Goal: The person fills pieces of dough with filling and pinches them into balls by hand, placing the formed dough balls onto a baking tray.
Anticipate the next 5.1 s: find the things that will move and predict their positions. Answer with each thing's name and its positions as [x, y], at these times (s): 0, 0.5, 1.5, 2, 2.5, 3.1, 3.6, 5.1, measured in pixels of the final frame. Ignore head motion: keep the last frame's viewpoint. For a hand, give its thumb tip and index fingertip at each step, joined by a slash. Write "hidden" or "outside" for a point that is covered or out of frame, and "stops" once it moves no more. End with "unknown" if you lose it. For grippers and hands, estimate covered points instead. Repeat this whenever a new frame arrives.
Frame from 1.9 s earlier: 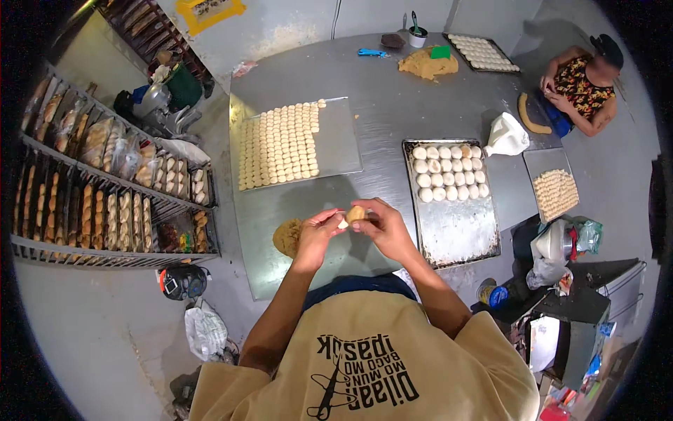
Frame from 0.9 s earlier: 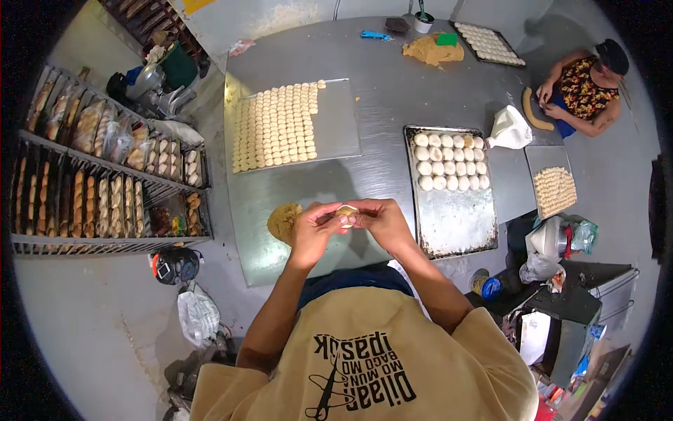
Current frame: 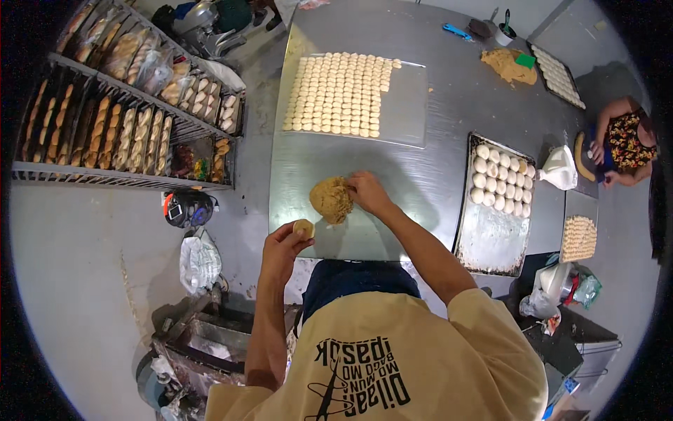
white dough piece: [303, 229] [363, 211] [437, 193] [447, 203] [416, 199] stops
small portion of brown filling: [304, 227] [361, 206] [429, 191] [437, 205] hidden hidden hidden hidden
left hand: [302, 228]/[305, 221] [354, 208]/[360, 199] [426, 197]/[425, 190] [437, 205]/[436, 199] [412, 194]/[411, 188] [408, 202]/[406, 198] [410, 203]/[409, 191] [397, 211]/[406, 201]
right hand: [350, 191]/[346, 183] [373, 208]/[371, 200] [431, 198]/[429, 181] [436, 208]/[433, 193] [413, 196]/[411, 186] [410, 199]/[410, 192] [411, 197]/[410, 194] [418, 210]/[415, 199]

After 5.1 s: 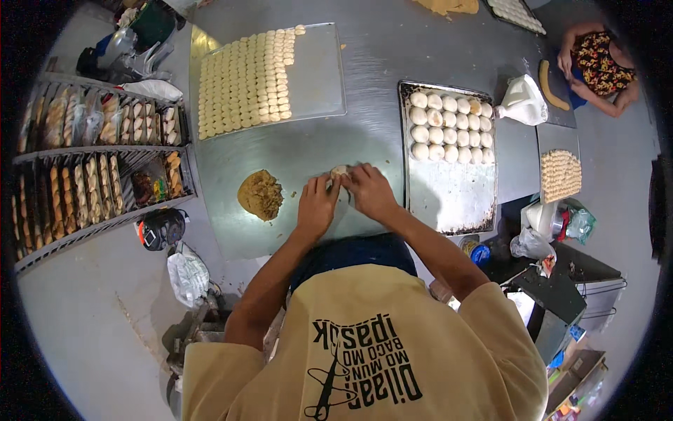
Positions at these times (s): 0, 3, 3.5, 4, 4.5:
white dough piece: [340, 173] [422, 170] stops
white dough piece: hidden [284, 149] [228, 220] [239, 238] [253, 235]
small portion of brown filling: hidden hidden hidden [280, 197] [301, 186]
left hand: [330, 190]/[338, 176] [277, 143]/[290, 142] [227, 218]/[230, 213] [238, 235]/[238, 232] [253, 233]/[255, 230]
right hand: [354, 183]/[348, 172] [296, 163]/[293, 148] [283, 198]/[277, 178] [284, 203]/[283, 195] [304, 190]/[300, 172]

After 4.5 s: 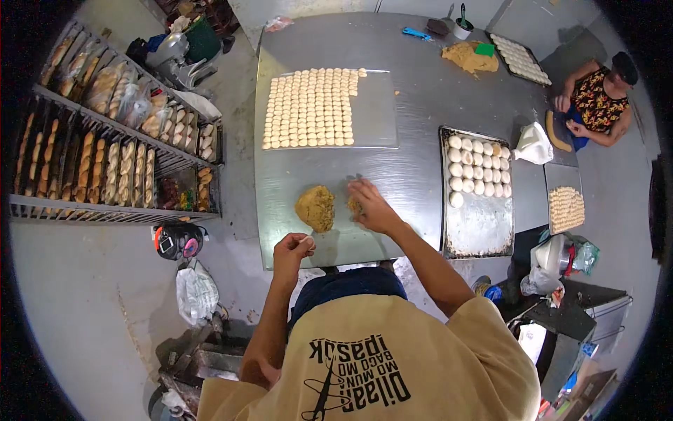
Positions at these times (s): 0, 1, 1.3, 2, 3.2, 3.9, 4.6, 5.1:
white dough piece: [308, 242] [297, 239] [301, 231] [349, 214] [370, 205] [380, 197] [379, 197] [371, 199]
small portion of brown filling: [354, 205] [326, 199] [354, 209] [400, 196] [372, 202] [376, 195] [377, 199] hidden
left hand: [310, 239]/[309, 238] [298, 237]/[299, 234] [302, 230]/[303, 228] [350, 212]/[351, 210] [365, 197]/[371, 193] [379, 205]/[383, 192] [371, 194]/[374, 191] [371, 195]/[375, 195]
right hand: [357, 209]/[355, 193] [328, 206]/[323, 197] [349, 195]/[349, 201] [416, 184]/[408, 190] [379, 207]/[379, 194] [381, 201]/[379, 193] [380, 196]/[379, 188] [376, 200]/[374, 193]

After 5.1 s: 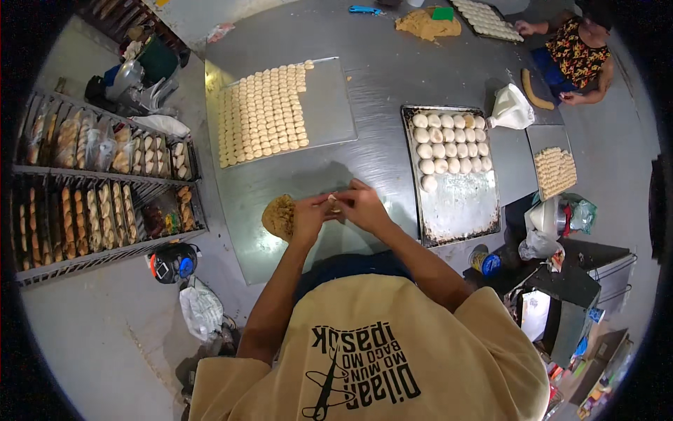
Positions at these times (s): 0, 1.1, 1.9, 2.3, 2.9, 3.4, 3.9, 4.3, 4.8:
white dough piece: [333, 202] [342, 202] [346, 192] [344, 202] [448, 184] [442, 180] stops
white dough piece: hidden hidden hidden hidden hidden hidden hidden [309, 63] [311, 127]
left hand: [333, 198]/[338, 195] [343, 204]/[342, 194] [314, 226]/[319, 218] [311, 229]/[317, 223] [393, 209]/[400, 208] [418, 189]/[416, 188] [366, 208]/[365, 206] [298, 207]/[301, 206] [300, 129]/[309, 125]
right hand: [338, 202]/[336, 195] [346, 203]/[339, 181] [322, 181]/[328, 155] [345, 202]/[345, 186] [449, 193]/[453, 183] [446, 187]/[450, 179] [362, 114]/[363, 111] [313, 66]/[312, 62] [323, 133]/[317, 120]

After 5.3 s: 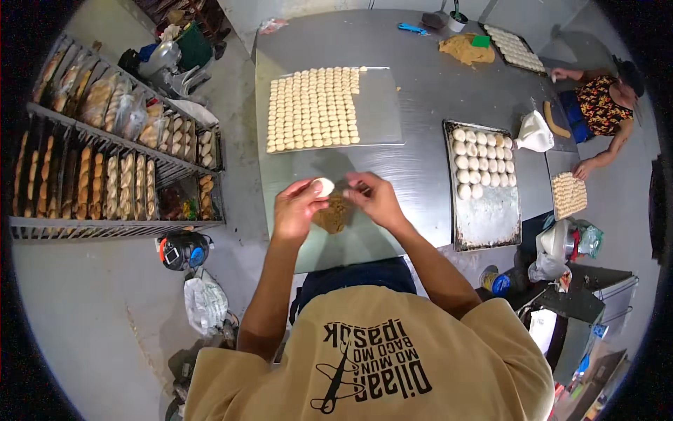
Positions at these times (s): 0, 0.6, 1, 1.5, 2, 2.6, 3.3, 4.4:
white dough piece: [322, 187] [296, 242] [298, 242] [298, 241] [309, 235] [323, 238] [353, 206] [374, 219]
small portion of brown filling: hidden [331, 227] [351, 223] [347, 229] [375, 229] [343, 201] [414, 208] [442, 212]
left hand: [317, 185]/[319, 180] [301, 240]/[300, 234] [304, 241]/[304, 235] [304, 240]/[304, 236] [314, 234]/[314, 230] [328, 239]/[321, 232] [354, 206]/[354, 199] [375, 216]/[375, 213]
right hand: [350, 194]/[348, 183] [334, 239]/[332, 227] [349, 228]/[355, 223] [345, 235]/[344, 221] [372, 213]/[367, 215] [342, 205]/[340, 197] [408, 197]/[406, 196] [446, 197]/[434, 195]

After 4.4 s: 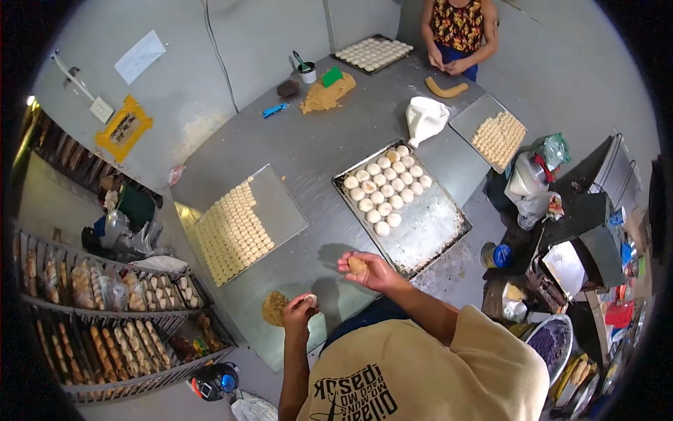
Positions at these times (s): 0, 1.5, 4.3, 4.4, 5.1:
white dough piece: [311, 300] [317, 274] stops
small portion of brown filling: [356, 265] [312, 271] hidden hidden hidden
left hand: [309, 298]/[311, 294] [315, 278]/[309, 263] [315, 275]/[317, 272] stops
right hand: [351, 251]/[341, 256] [319, 274]/[312, 270] [320, 275]/[317, 272] [319, 277]/[316, 274] [320, 275]/[321, 270]

